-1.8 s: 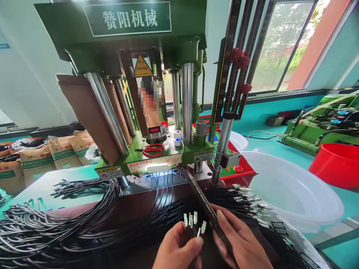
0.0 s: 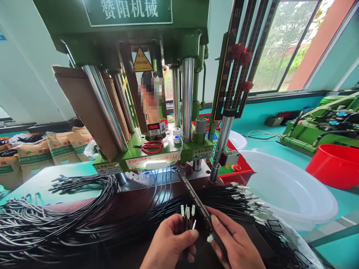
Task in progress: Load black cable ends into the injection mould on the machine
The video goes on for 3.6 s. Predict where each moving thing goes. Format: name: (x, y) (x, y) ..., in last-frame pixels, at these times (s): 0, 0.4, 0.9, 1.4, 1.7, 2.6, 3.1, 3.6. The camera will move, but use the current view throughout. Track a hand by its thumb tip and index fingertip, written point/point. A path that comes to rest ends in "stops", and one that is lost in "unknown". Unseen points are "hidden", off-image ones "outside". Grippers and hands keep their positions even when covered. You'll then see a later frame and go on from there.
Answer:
bunch of black cables with silver connectors: (189, 224) (191, 223) (190, 224) (181, 217) (184, 224) (184, 223) (181, 222) (177, 225)
long slotted metal jig bar: (203, 211) (202, 213) (198, 215) (204, 218) (205, 222) (196, 222) (202, 223) (197, 223)
left hand: (202, 232)/(195, 227) (206, 227)/(199, 237) (207, 229)/(200, 237) (190, 217)/(190, 218) (200, 224)/(194, 229) (199, 227)/(193, 233) (190, 217)/(187, 224) (194, 219)/(191, 226)
right hand: (212, 215)/(203, 208) (210, 217)/(202, 210) (209, 221)/(199, 210) (216, 221)/(206, 213) (212, 222)/(203, 215) (207, 230)/(197, 217) (214, 226)/(203, 217) (213, 228)/(200, 220)

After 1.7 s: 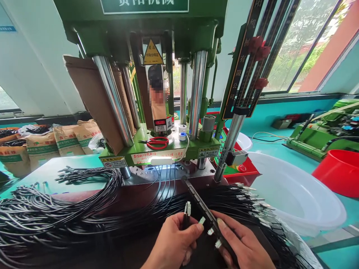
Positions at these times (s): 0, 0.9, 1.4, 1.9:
bunch of black cables with silver connectors: (188, 220) (188, 219) (185, 218) (181, 220)
long slotted metal jig bar: (211, 220) (203, 218) (210, 219) (206, 219)
left hand: (204, 221)/(197, 226) (203, 224)/(197, 230) (194, 214)/(191, 220) (198, 216)/(194, 223)
right hand: (217, 220)/(207, 212) (211, 227)/(201, 214) (219, 224)/(207, 214) (217, 226)/(204, 217)

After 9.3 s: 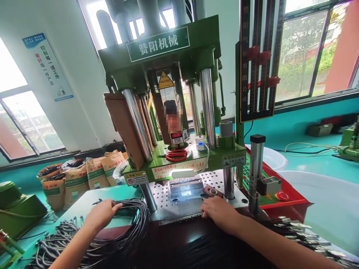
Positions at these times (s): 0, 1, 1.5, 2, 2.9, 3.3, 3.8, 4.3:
bunch of black cables with silver connectors: (188, 233) (193, 207) (195, 202) (190, 202) (181, 212) (192, 204) stops
long slotted metal jig bar: (184, 217) (187, 192) (187, 184) hidden hidden hidden hidden hidden
left hand: (125, 205)/(117, 212) (170, 190)/(168, 192) unknown
right hand: (204, 211)/(205, 216) (211, 184)/(207, 183) (193, 168)/(194, 164) (193, 182)/(190, 185) (178, 186)/(177, 185) (199, 182)/(196, 183) (195, 186)/(191, 184) (196, 183)/(194, 183)

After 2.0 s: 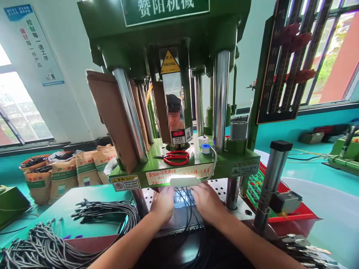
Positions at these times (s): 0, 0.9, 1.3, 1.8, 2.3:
bunch of black cables with silver connectors: (187, 211) (176, 221) (189, 213) stops
left hand: (175, 189)/(176, 183) (169, 201)/(174, 189) (182, 196)/(186, 188) (187, 196)/(190, 191) (182, 196)/(185, 188)
right hand: (193, 190)/(189, 191) (175, 192)/(173, 190) (199, 190)/(195, 190) (194, 193)/(190, 190) (195, 190)/(193, 189)

